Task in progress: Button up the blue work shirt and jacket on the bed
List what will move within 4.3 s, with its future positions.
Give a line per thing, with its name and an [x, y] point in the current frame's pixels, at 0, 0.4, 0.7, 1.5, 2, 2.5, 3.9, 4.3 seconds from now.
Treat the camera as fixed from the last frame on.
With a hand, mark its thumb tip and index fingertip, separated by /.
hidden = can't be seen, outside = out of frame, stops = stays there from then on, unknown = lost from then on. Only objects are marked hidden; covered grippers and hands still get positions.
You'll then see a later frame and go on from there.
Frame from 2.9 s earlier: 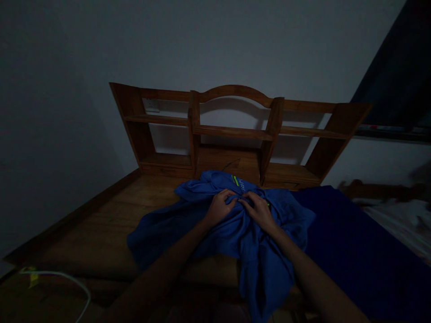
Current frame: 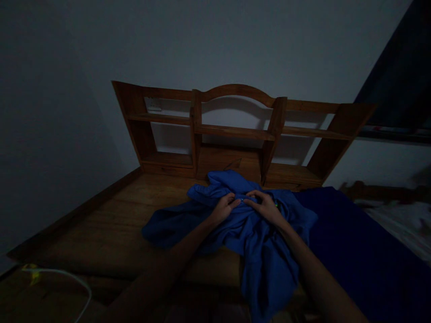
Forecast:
light blue work shirt: [243, 224] [244, 225] [246, 225] [245, 226] [245, 225] [237, 228] outside [12, 224]
left hand: [242, 200]/[239, 201] [244, 203]/[241, 203] [245, 206]/[243, 202] [242, 203]/[240, 201] [235, 198]/[239, 199] [226, 190]/[228, 190] unknown
right hand: [247, 200]/[246, 196] [248, 200]/[247, 198] [249, 200]/[247, 198] [248, 203]/[248, 200] [249, 201]/[244, 196] [261, 207]/[261, 190] [150, 167]/[142, 147] [136, 209]/[135, 188]

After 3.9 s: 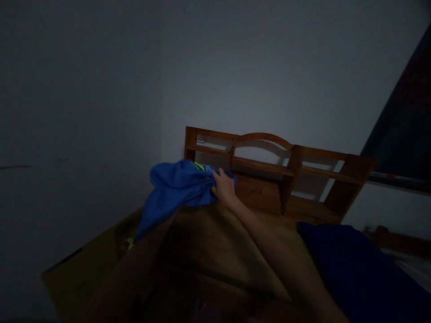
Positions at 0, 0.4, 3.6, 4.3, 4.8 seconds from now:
light blue work shirt: [182, 186] [182, 202] [217, 219] stops
dark blue jacket with reflective stripe: [364, 274] [364, 274] [345, 220] [285, 230] [277, 266]
right hand: [215, 185]/[212, 172] [194, 213]/[194, 198] unknown

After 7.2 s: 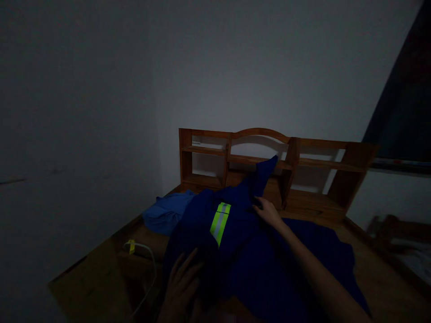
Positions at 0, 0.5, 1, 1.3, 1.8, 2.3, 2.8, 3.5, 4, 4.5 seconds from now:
dark blue jacket with reflective stripe: [253, 256] [262, 255] [280, 244] [280, 242] [277, 243] [275, 250] [275, 253] [277, 253] [278, 252] [281, 251]
left hand: [198, 293]/[203, 285] [226, 210]/[226, 200] [237, 206]/[234, 203] [232, 200]/[236, 199] [244, 211]/[250, 211] [245, 213]/[247, 213] [245, 214]/[248, 213] [247, 216]/[250, 215] [246, 215]/[249, 214] [248, 210]/[255, 206]
right hand: [255, 205]/[256, 196] [322, 252]/[315, 239] unknown

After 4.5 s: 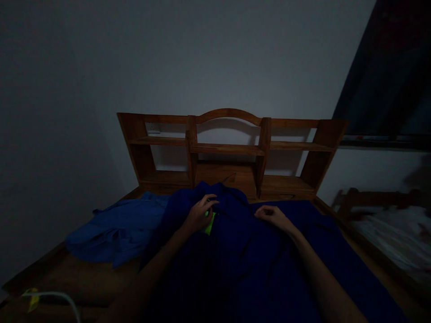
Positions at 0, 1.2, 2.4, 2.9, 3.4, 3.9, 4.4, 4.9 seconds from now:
left hand: [213, 211]/[221, 205] [244, 219]/[246, 218] [245, 223]/[247, 220] [244, 222]/[248, 219] [246, 220]/[248, 217] [248, 218]/[250, 217] [248, 218]/[250, 216] [246, 214]/[248, 213]
right hand: [257, 215]/[256, 214] [254, 223]/[248, 216] [253, 216]/[249, 212] [252, 217]/[248, 214] [252, 214]/[249, 213] [250, 220]/[247, 216] stops

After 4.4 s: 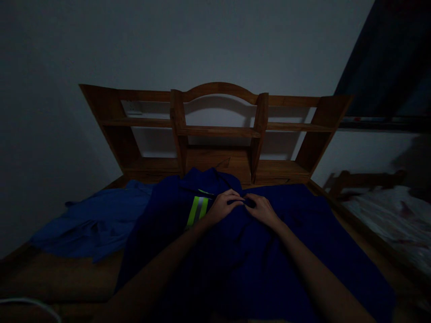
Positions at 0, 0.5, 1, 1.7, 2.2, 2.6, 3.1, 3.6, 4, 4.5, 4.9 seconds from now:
left hand: [243, 203]/[245, 201] [240, 199]/[242, 198] [226, 186]/[228, 187] [247, 204]/[249, 196] [246, 205]/[247, 199] [246, 206]/[247, 199] [245, 208]/[248, 200] [246, 213]/[248, 206] [244, 210]/[244, 203] [242, 205]/[244, 200] [246, 206]/[246, 203]
right hand: [246, 205]/[242, 200] [245, 203]/[242, 200] [263, 198]/[259, 185] [256, 194]/[253, 199] [254, 196]/[251, 197] [254, 198]/[249, 200] [253, 199]/[249, 201] [252, 200]/[250, 204] [249, 201]/[246, 204] stops

